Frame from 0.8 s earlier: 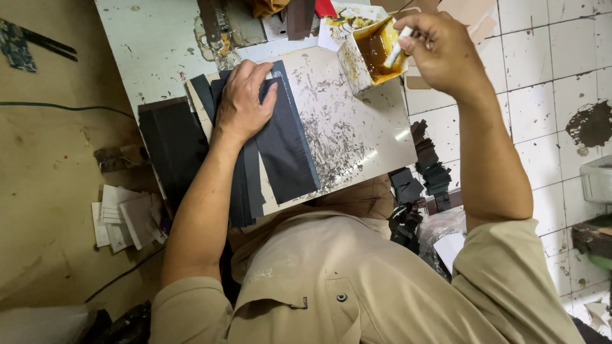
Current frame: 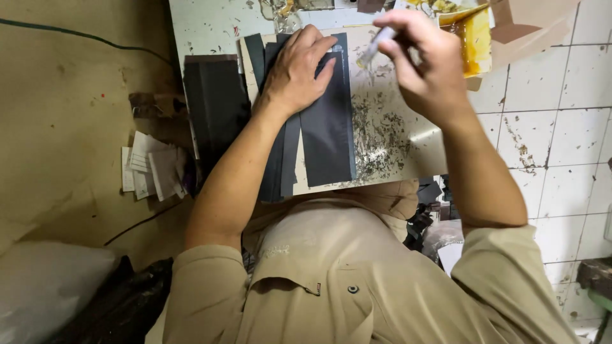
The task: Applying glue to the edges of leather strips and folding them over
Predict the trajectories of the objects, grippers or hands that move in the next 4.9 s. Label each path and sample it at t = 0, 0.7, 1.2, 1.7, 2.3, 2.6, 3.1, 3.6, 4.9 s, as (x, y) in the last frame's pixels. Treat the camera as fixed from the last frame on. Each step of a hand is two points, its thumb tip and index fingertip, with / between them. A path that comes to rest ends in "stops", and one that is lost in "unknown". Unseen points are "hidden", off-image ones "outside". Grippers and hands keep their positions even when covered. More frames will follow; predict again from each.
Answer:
white-handled glue brush: (376, 46) (349, 40) (352, 69) (356, 49) (355, 57) (349, 59) (358, 79) (354, 69) (360, 95)
right hand: (385, 40)/(379, 23) (351, 30)/(349, 24) (366, 66)/(352, 56) (363, 42)/(360, 36) (373, 54)/(357, 45) (369, 58)/(351, 45) (379, 80)/(360, 66) (371, 74)/(355, 58) (366, 93)/(358, 85)

